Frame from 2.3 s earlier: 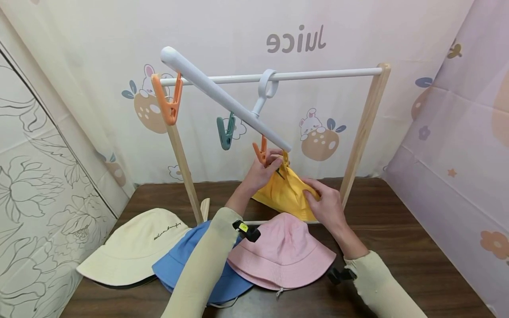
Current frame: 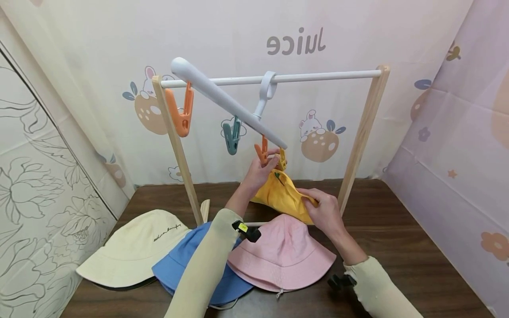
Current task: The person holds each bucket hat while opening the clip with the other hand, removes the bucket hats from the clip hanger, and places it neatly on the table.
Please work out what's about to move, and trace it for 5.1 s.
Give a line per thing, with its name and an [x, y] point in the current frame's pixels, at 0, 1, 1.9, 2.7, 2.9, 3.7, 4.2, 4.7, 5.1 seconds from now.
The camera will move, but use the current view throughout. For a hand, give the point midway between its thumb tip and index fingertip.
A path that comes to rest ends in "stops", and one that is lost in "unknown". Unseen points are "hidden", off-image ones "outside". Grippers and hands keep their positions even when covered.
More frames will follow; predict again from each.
white clip hanger with colored clips: [252, 120] [251, 124] [263, 125] stops
left hand: [288, 153] [294, 154] [291, 155] [282, 164] [280, 165] [272, 168] [266, 170] [261, 170] [258, 171]
right hand: [309, 195] [309, 195] [309, 195] [308, 195] [308, 195] [313, 192] [318, 189] [322, 189] [327, 189]

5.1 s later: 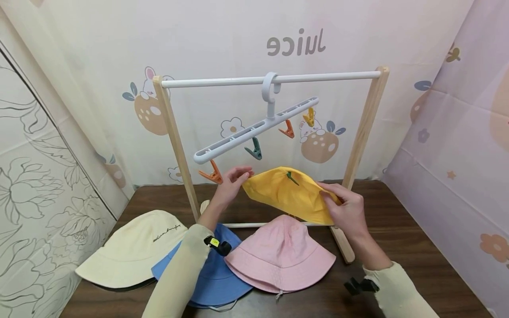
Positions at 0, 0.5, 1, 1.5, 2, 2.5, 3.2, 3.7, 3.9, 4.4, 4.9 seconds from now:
yellow bucket hat: [291, 194] [295, 196] [298, 202] [306, 209] [314, 215] [322, 220] [337, 231] [348, 238] [351, 245] [355, 259] [349, 257]
left hand: [257, 172] [255, 173] [256, 180] [253, 189] [248, 197] [240, 207] [226, 219] [214, 223] [210, 225] [202, 224] [201, 223]
right hand: [327, 190] [333, 191] [342, 196] [352, 202] [360, 206] [367, 209] [382, 216] [393, 222] [397, 226] [396, 233] [382, 231]

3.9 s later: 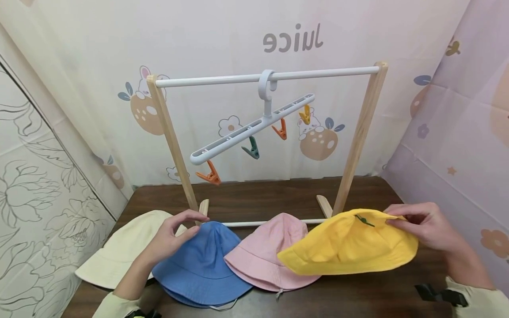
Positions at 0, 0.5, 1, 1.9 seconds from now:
yellow bucket hat: [351, 243] [355, 256] [348, 255] [339, 254]
left hand: [209, 225] [201, 223] [199, 223] [193, 220]
right hand: [396, 223] [395, 231] [381, 228] [361, 227]

